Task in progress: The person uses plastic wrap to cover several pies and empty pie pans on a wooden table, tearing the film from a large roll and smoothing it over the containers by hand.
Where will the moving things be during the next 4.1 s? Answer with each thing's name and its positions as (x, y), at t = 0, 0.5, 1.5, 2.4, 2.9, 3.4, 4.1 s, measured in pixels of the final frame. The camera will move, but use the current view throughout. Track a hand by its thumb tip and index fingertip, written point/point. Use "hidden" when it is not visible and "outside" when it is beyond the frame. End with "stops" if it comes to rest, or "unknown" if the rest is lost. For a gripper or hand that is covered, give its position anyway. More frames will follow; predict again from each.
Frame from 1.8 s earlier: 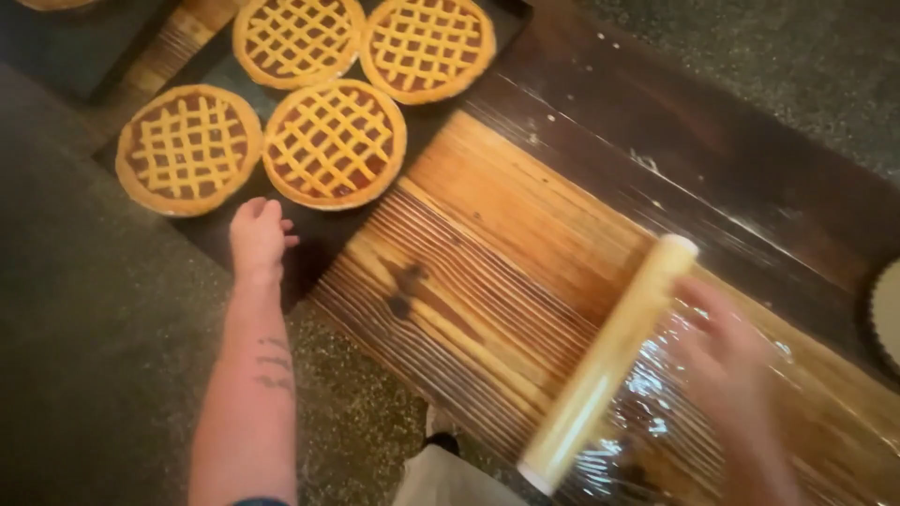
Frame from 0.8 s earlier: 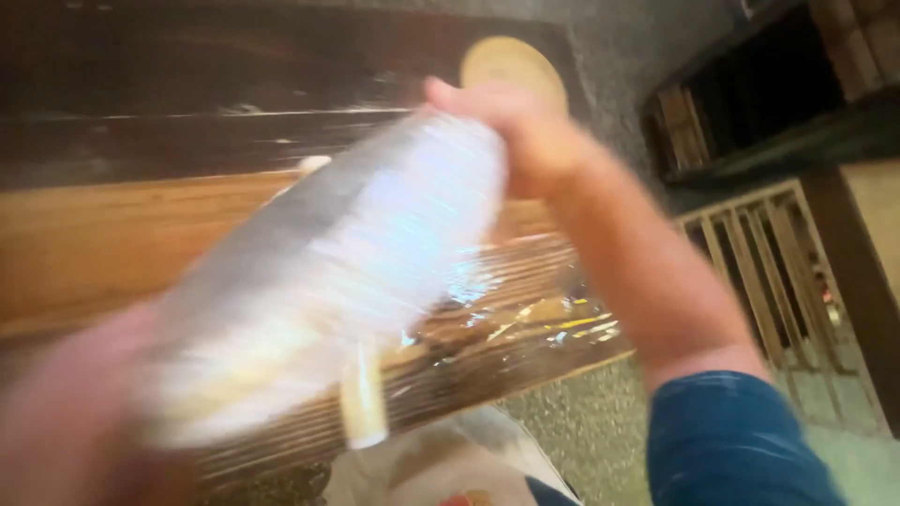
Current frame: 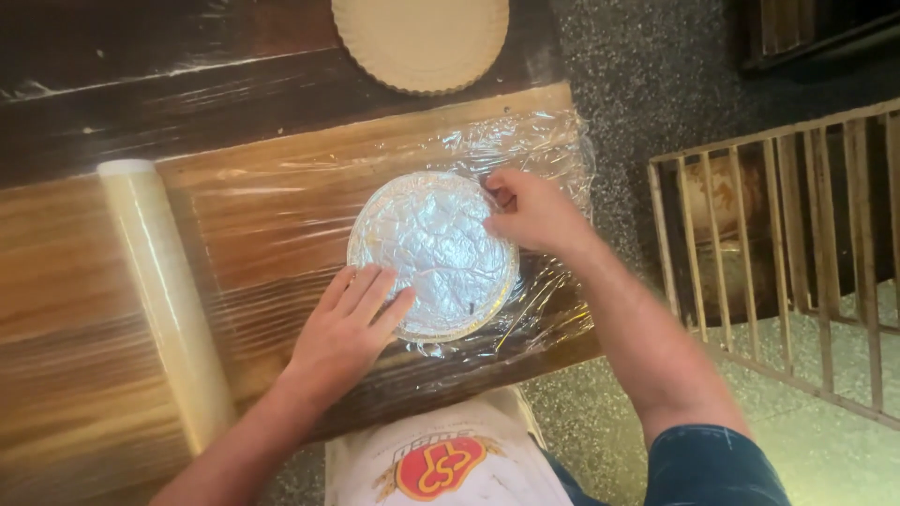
aluminum foil pie pan: (433, 256) (436, 259) (436, 259) (423, 279) outside (167, 14) (167, 14)
left hand: (389, 335)/(409, 294) (394, 332)/(414, 291) (397, 340)/(419, 289) (401, 314)/(401, 314) (109, 38)/(95, 17) (123, 233)/(76, 211) (175, 311)/(119, 288)
right hand: (489, 228)/(487, 192) (496, 207)/(497, 209) (510, 263)/(519, 262) (493, 368)/(473, 341) (497, 339)/(496, 344) outside (395, 16)/outside

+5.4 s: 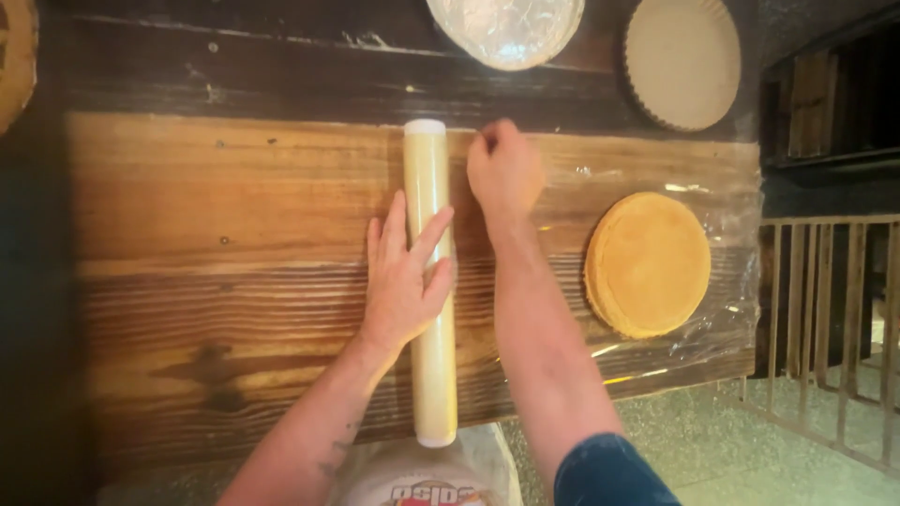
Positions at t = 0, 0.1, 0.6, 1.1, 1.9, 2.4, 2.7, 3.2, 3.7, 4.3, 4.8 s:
roll of plastic wrap: (430, 284) (429, 279) (427, 275) (436, 282) (467, 279) (572, 255) (572, 255) (572, 255) (532, 282) (476, 284) (443, 257)
fluted brown paper plate: (682, 59) (682, 59) (682, 59) (682, 59) (693, 51) (740, 65) (708, 219) (653, 264) stops
small razor blade: hidden hidden (515, 334) (491, 114) stops
left hand: (450, 263)/(451, 212) (449, 262)/(450, 212) (444, 257)/(446, 211) (450, 267)/(455, 216) (463, 273)/(444, 221) (576, 225)/(562, 165) (677, 207)/(654, 162) (635, 223)/(618, 181) (518, 259)/(526, 222) (457, 243)/(447, 190) (448, 262)/(417, 186)
right hand: (481, 144)/(488, 149) (479, 151)/(486, 158) (524, 345)/(533, 367) (506, 115)/(506, 115) (655, 101)/(650, 97) (798, 91)/(795, 100) (797, 235)/(791, 247) (624, 407)/(625, 419) (591, 446)/(587, 438) (556, 311)/(565, 280) (555, 214)/(545, 178)

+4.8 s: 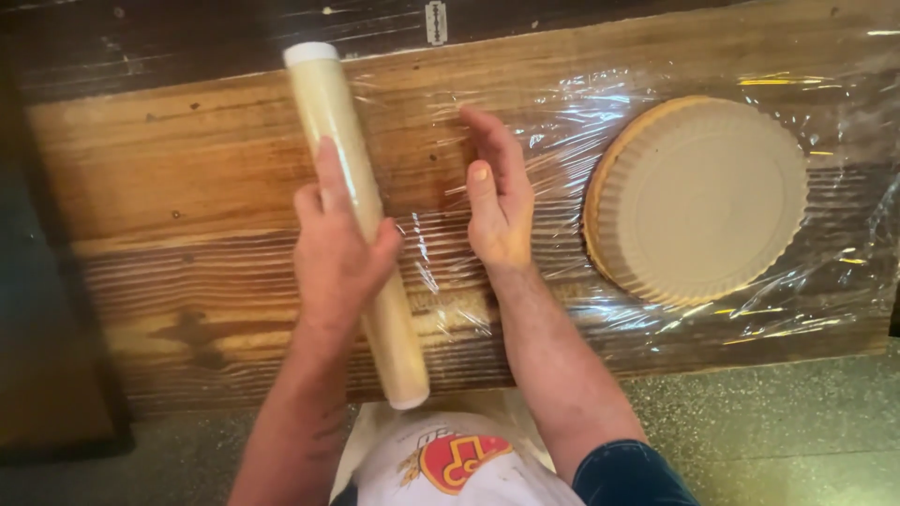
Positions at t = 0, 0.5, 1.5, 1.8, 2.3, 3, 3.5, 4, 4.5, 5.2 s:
sheet of clear plastic wrap: (675, 204) (675, 204) (668, 218) (665, 217) (678, 216) (694, 200) (691, 207) (743, 212) (679, 217) (655, 214)
left hand: (387, 229)/(322, 144) (398, 224)/(342, 140) (430, 200)/(461, 137) (485, 293)/(513, 238) (505, 283)/(553, 239) (698, 80)/(680, 68) (890, 16)/outside outside (728, 55)/(740, 96) (677, 91)/(679, 102)
right hand: (477, 163)/(472, 113) (463, 183)/(464, 121) (490, 355)/(503, 371) (457, 389)/(483, 366) (546, 385)/(561, 386) (730, 341)/(718, 322) outside outside (775, 364)/(762, 373) (695, 347)/(686, 330)

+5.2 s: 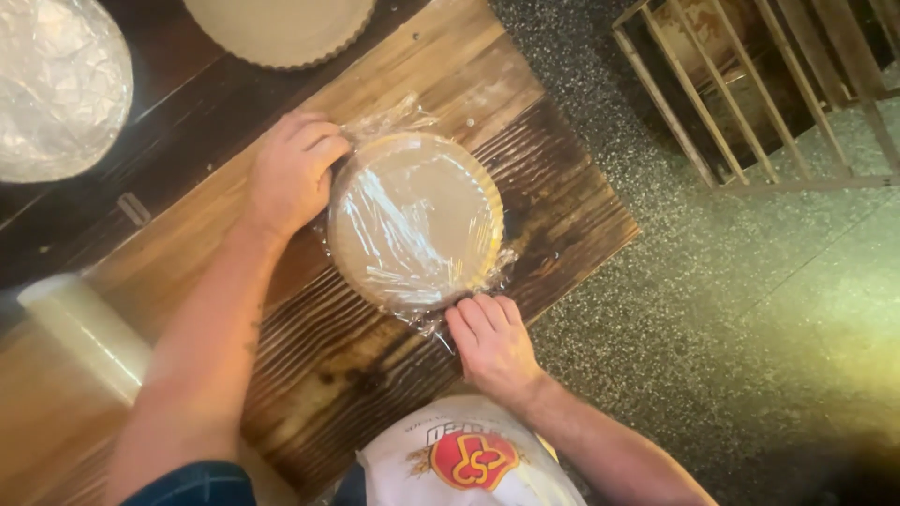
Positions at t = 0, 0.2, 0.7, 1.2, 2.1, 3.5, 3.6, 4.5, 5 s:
sheet of clear plastic wrap: (416, 225) (410, 227) (387, 228) (390, 226) (394, 229) (420, 248) (414, 243) (406, 231) (407, 232)
left hand: (333, 149)/(344, 153) (314, 181)/(339, 159) (424, 220)/(406, 175) (387, 201)/(383, 182) (325, 175)/(320, 174) (474, 286)/(403, 198) (472, 286)/(404, 199) (454, 290)/(444, 291) (420, 241)/(327, 182)
right hand: (452, 329)/(449, 316) (448, 364)/(443, 332) (438, 125)/(451, 106) (394, 192)/(387, 171) (398, 197)/(365, 169) (505, 265)/(514, 284) (495, 264)/(502, 281) (427, 209)/(414, 207) (414, 266)/(425, 184)

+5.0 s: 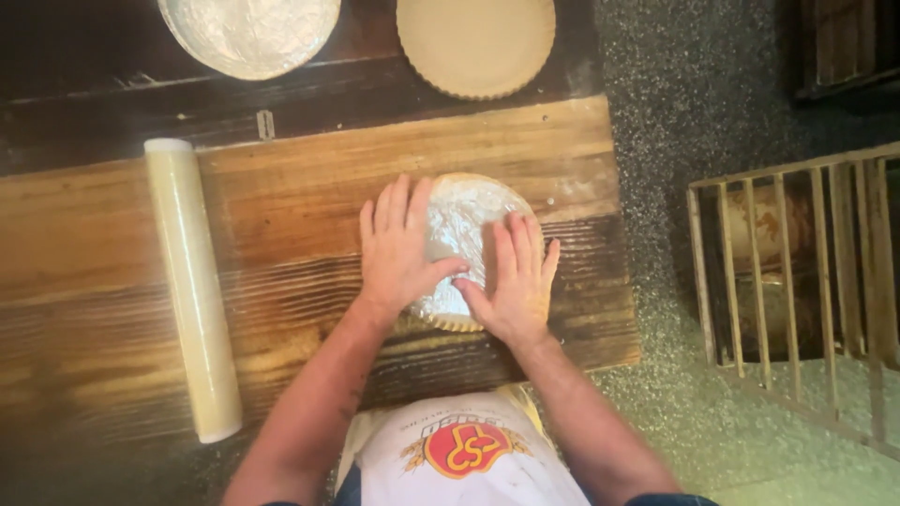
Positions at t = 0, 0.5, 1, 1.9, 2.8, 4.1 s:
roll of plastic wrap: (193, 290) (193, 290) (193, 290) (193, 290) (193, 290) (215, 309)
lattice-topped pie: (463, 253) (537, 270) (279, 160) outside outside outside
fluted brown paper plate: (463, 253) (537, 268) hidden hidden hidden hidden
sheet of clear plastic wrap: (463, 253) (539, 273) (276, 160) outside outside outside
left hand: (465, 265)/(424, 182) (496, 291)/(478, 188) (157, 185)/(181, 161) outside (144, 396)/(170, 422) (255, 424)/(228, 418)
right hand: (450, 282)/(497, 225) (515, 287)/(547, 216) (392, 153)/(375, 143) (331, 205)/(326, 175) outside (227, 198)/(191, 151)

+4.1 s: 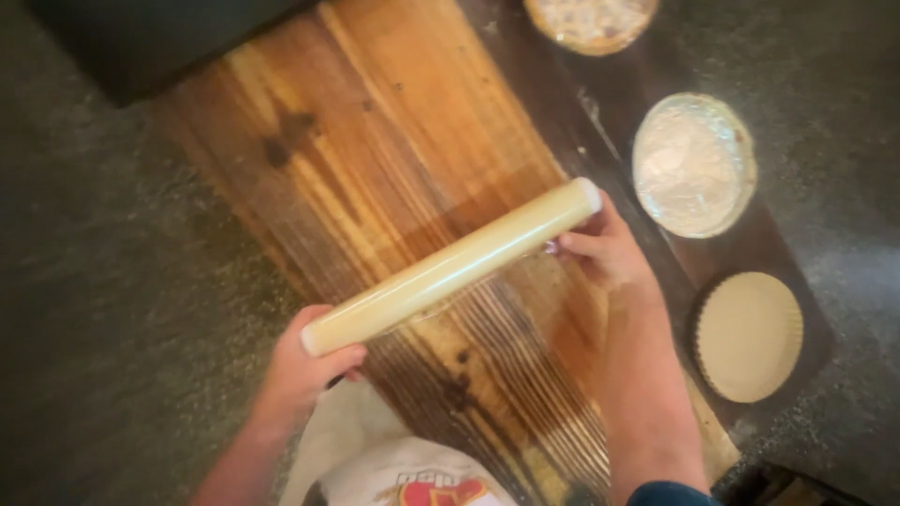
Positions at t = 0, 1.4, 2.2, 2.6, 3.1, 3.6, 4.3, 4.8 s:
roll of plastic wrap: (450, 267) (434, 248) (437, 247) (415, 255) (407, 253) (426, 246) (588, 412) (640, 490)
left hand: (362, 355)/(337, 316) (495, 244)/(491, 228) (426, 243)/(404, 244) (383, 272)/(353, 272) (361, 280)/(343, 275) (364, 340)/(352, 351) outside outside
right hand: (559, 244)/(572, 192) (558, 245)/(585, 210) (575, 247)/(600, 227) (570, 252)/(598, 230) (574, 253)/(597, 236) (584, 257)/(609, 243) (721, 433)/(730, 420) (750, 488)/(759, 478)

